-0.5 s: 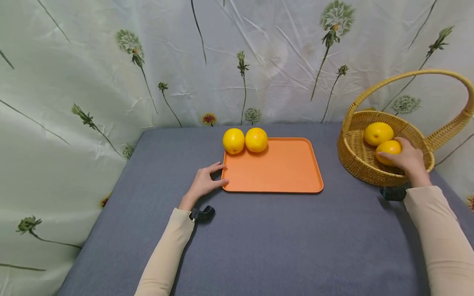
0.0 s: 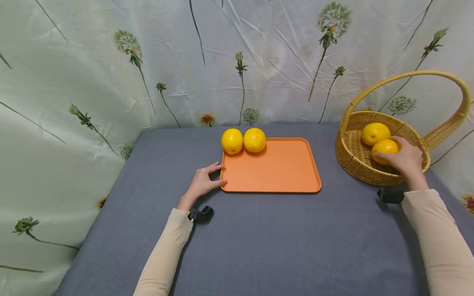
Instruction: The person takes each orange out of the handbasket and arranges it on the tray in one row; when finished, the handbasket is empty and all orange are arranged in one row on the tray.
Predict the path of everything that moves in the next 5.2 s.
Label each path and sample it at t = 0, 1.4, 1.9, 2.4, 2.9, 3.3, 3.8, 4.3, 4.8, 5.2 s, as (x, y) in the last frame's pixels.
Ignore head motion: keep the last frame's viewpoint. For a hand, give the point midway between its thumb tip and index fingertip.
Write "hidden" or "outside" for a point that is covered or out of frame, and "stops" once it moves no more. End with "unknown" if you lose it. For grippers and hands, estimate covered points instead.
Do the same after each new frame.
yellow orange: (386, 152) (391, 145) (389, 144) (383, 142) (368, 141) (358, 139) (343, 139) (326, 141) (309, 142) (297, 141)
right hand: (385, 144) (391, 140) (388, 139) (381, 138) (367, 140) (357, 141) (342, 140) (324, 142) (306, 143) (293, 144)

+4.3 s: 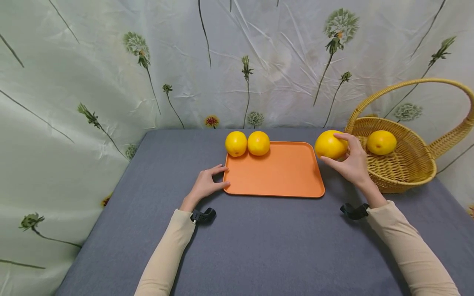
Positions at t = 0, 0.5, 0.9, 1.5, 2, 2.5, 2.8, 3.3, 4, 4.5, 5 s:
yellow orange: (331, 146) (314, 146) (302, 145) (295, 145) (287, 145) (287, 145) (283, 144) stops
right hand: (329, 147) (310, 147) (297, 147) (290, 145) (282, 144) (284, 144) (281, 143) (279, 142) (286, 142) (300, 139) (319, 137)

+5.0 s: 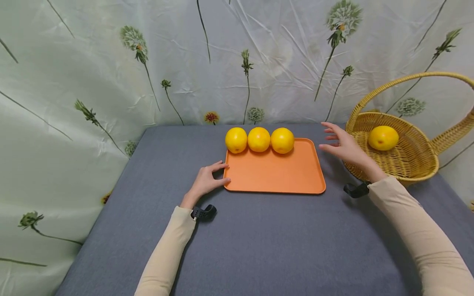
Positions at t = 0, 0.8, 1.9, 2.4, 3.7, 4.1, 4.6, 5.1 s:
yellow orange: (383, 138) (383, 138) (383, 138) (383, 138) (379, 138) (381, 132) (385, 125) (387, 126)
right hand: (320, 134) (358, 129) (396, 111) (396, 121) (379, 136) (379, 129) (382, 123) (383, 122)

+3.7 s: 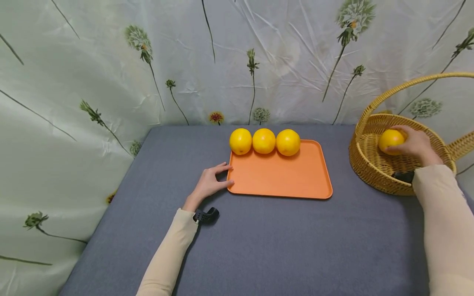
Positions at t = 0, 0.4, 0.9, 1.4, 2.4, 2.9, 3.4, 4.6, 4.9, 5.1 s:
yellow orange: (392, 141) (393, 135) (399, 129) (401, 129) (399, 134) (392, 138) (376, 141) (325, 147) (320, 147) (318, 146)
right hand: (391, 138) (392, 131) (395, 126) (396, 124) (394, 132) (388, 136) (374, 141) (323, 148) (317, 147) (315, 146)

